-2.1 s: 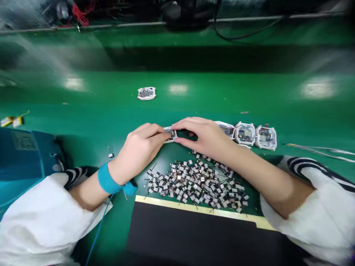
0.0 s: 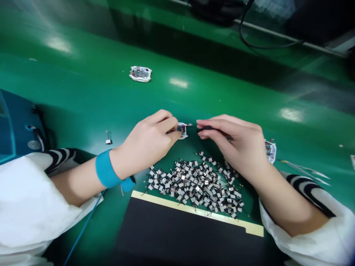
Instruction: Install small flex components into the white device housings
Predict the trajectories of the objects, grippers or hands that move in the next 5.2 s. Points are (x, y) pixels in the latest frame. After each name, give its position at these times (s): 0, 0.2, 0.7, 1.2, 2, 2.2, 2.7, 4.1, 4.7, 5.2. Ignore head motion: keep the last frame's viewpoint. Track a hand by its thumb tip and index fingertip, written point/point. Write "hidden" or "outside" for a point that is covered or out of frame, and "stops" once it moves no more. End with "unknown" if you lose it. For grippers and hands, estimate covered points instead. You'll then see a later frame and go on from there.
white device housing: (181, 131) (179, 130) (175, 135) (174, 138) (183, 150) (174, 147) (171, 166) (177, 146) (176, 142) (183, 84)
black pry tool: (214, 131) (202, 128) (195, 134) (196, 125) hidden hidden hidden hidden hidden hidden
left hand: (177, 136)/(179, 136) (176, 137)/(177, 136) (174, 136)/(172, 140) (176, 139)/(176, 138) (181, 152)/(194, 117) (179, 153)/(190, 118) (180, 155)/(188, 116) (181, 152)/(182, 116) (182, 149)/(183, 115) (184, 102)/(180, 73)
right hand: (202, 133)/(195, 127) (196, 132)/(199, 129) (188, 135)/(191, 139) (190, 131)/(202, 137) (188, 142)/(186, 141) (186, 141)/(183, 143) (179, 135)/(180, 136) (183, 132)/(181, 132) (177, 131)/(177, 130) (232, 132)/(235, 119)

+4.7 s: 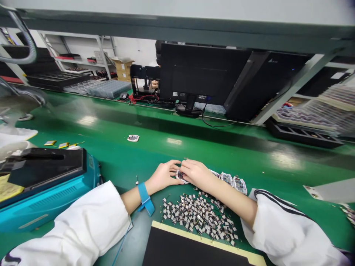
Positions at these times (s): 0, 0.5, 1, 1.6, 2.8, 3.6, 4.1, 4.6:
white device housing: (181, 175) (181, 153) (177, 147) stops
white device housing: (214, 174) (214, 174) (194, 173) (191, 173) (187, 176) stops
black pry tool: hidden hidden hidden (201, 175) hidden (193, 176) stops
left hand: (185, 185)/(183, 164) (182, 157)/(178, 144) (193, 192)/(199, 198) (193, 188)/(193, 187) (182, 174)/(187, 174) (185, 178)/(188, 178) stops
right hand: (180, 174)/(181, 173) (212, 173)/(212, 165) (197, 179)/(195, 169) (194, 181)/(192, 173) (188, 178)/(186, 171) (187, 180)/(185, 171) stops

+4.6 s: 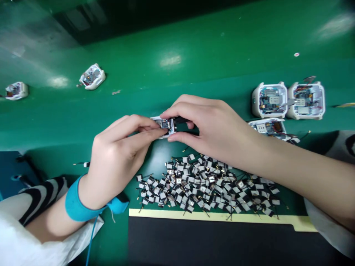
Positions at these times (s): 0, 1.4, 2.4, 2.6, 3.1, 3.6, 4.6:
white device housing: (164, 127) (165, 127) (166, 127) (166, 127) (166, 127) (161, 129) (157, 132)
black pry tool: (181, 120) (182, 119) (182, 119) (183, 119) (182, 118) (201, 104) (169, 139)
right hand: (167, 137)/(163, 122) (169, 138)/(165, 121) (169, 138)/(164, 121) (168, 139)/(163, 120) (168, 137)/(165, 120) (197, 111)/(181, 101) (167, 133)/(165, 142)

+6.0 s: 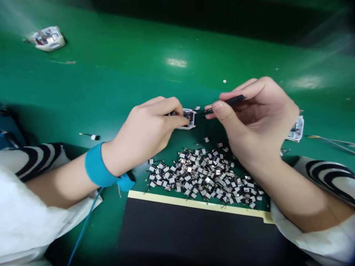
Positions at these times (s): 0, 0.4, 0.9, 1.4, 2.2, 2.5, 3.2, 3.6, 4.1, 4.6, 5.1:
black pry tool: (225, 104) (227, 105) (222, 104) (214, 104) stops
left hand: (180, 119)/(187, 125) (184, 120)/(192, 123) (184, 122)/(191, 124) (181, 121)/(193, 123) (185, 119)/(191, 122) (188, 123)/(192, 123) (186, 123)/(194, 123) (185, 121)/(192, 123) (187, 123)/(192, 125) stops
right hand: (215, 106)/(227, 106) (211, 111)/(226, 111) (210, 107)/(220, 112) (201, 108)/(218, 111) (201, 108)/(216, 112) (200, 109)/(219, 111) (201, 109)/(218, 112) (204, 108)/(213, 108) (203, 108)/(217, 112) (204, 107)/(217, 110) (206, 106)/(214, 108)

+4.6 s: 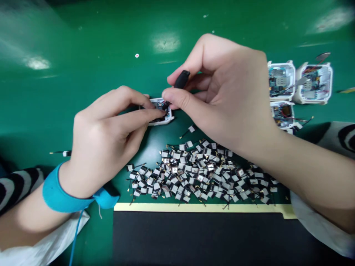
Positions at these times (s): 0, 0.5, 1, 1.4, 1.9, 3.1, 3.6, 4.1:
right hand: (166, 92)/(183, 91) (168, 90)/(180, 90) (168, 89)/(177, 89) (167, 93)/(178, 91) (170, 93)/(183, 93) (167, 92)/(193, 92) (165, 92)/(188, 91) (172, 97)/(185, 98)

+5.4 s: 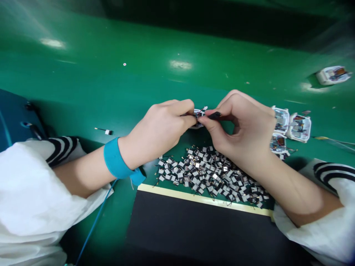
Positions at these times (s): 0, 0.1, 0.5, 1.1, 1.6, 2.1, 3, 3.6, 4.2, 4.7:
white device housing: (197, 118) (199, 119) (198, 119) (203, 118) (195, 122) (200, 128) (199, 125) (197, 125) (197, 121) (151, 31)
white device housing: (333, 75) (333, 75) (333, 75) (333, 75) (333, 75) (333, 75) (333, 75) (333, 75) (333, 75) (287, 62)
black pry tool: (214, 116) (215, 116) (215, 114) hidden hidden hidden (223, 116) hidden hidden (301, 64)
left hand: (191, 119)/(190, 128) (191, 118)/(191, 127) (193, 118)/(190, 128) (191, 126)/(217, 72) (192, 134)/(204, 88) (195, 142)/(205, 87) (196, 138)/(197, 96) (197, 137)/(198, 97) (199, 137)/(200, 100) (197, 104)/(222, 106)
right hand: (204, 117)/(216, 126) (202, 117)/(217, 126) (202, 118)/(216, 127) (209, 115)/(207, 112) (202, 119)/(200, 119) (199, 121)/(199, 123) (198, 114)/(197, 116) (198, 116)/(200, 120) (195, 120)/(190, 118) (282, 71)/(279, 58)

